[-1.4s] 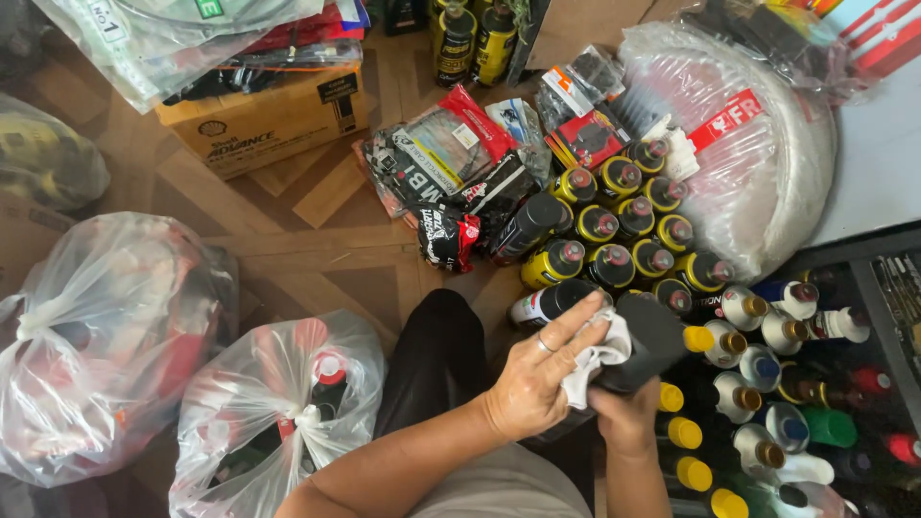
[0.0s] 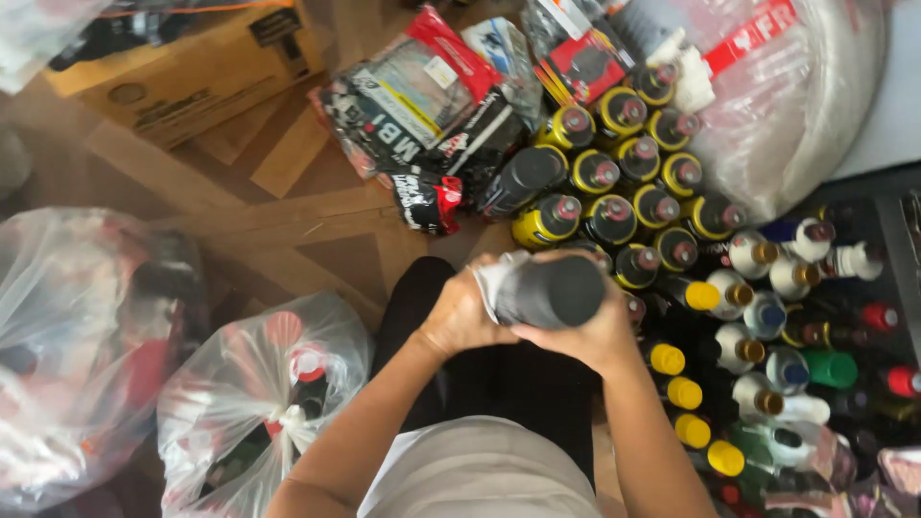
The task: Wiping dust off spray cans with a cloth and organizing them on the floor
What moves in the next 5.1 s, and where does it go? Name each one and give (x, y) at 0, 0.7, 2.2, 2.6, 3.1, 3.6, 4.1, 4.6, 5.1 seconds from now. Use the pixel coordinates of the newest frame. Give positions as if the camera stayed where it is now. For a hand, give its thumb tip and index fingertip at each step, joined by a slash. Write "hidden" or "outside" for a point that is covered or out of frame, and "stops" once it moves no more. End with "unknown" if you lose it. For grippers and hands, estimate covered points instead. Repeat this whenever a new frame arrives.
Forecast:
white cloth: (497, 283) (504, 223) (499, 259) (510, 309) (567, 326) (550, 373) (519, 352) (387, 329) (474, 172)
spray can with dark grey cap: (544, 292) (526, 229) (545, 238) stops
tall black spray can: (520, 181) (520, 181) (529, 295) (538, 332) (671, 289) (718, 323) (583, 329) (452, 331) (495, 171)
white-labelled spray can with black cap: hidden (541, 261) (564, 278) stops
left hand: (530, 338)/(509, 271) (529, 260)/(509, 218) (524, 284)/(521, 203) (533, 310)/(527, 268) (585, 387)/(572, 324) (572, 454)/(579, 375) (578, 416)/(570, 324) (463, 385)/(455, 266) (527, 194)/(486, 136)
right hand: (511, 329)/(543, 267) (534, 294)/(554, 251) (489, 346)/(522, 268) (520, 370)/(527, 300) (644, 332)/(655, 277) (746, 373)/(669, 264) (582, 411)/(551, 313) (477, 421)/(467, 352) (536, 295)/(557, 273)

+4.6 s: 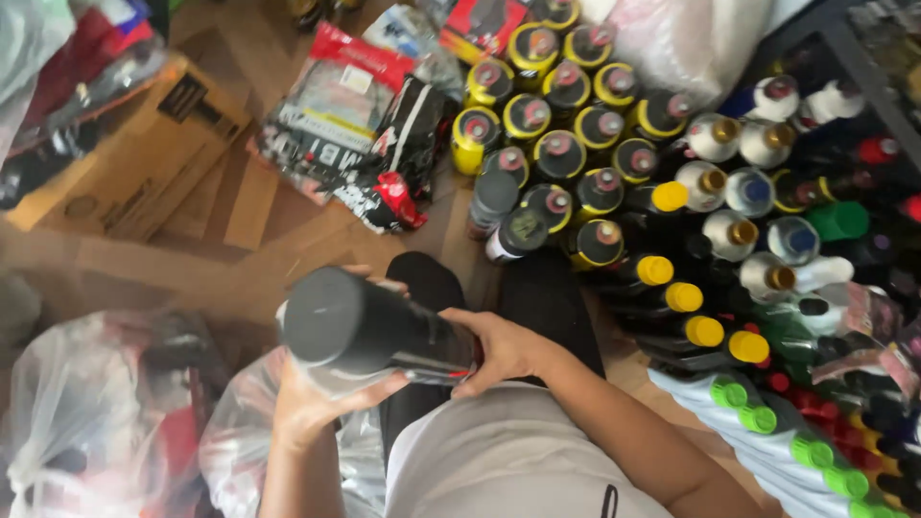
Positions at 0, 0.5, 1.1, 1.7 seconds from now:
white cloth: (309, 360) (380, 167) (431, 173) (237, 390)
tall black spray can: (386, 337) (400, 160) (446, 171) (437, 166)
white-labelled spray can with black cap: (515, 236) (515, 236) (472, 247) (478, 242)
left hand: (405, 387)/(363, 275) (439, 171)/(379, 127) (460, 181)/(429, 140) (266, 401)/(248, 410)
right hand: (456, 407)/(430, 344) (482, 267)/(492, 240) (477, 261)/(480, 228) (486, 237)/(481, 207)

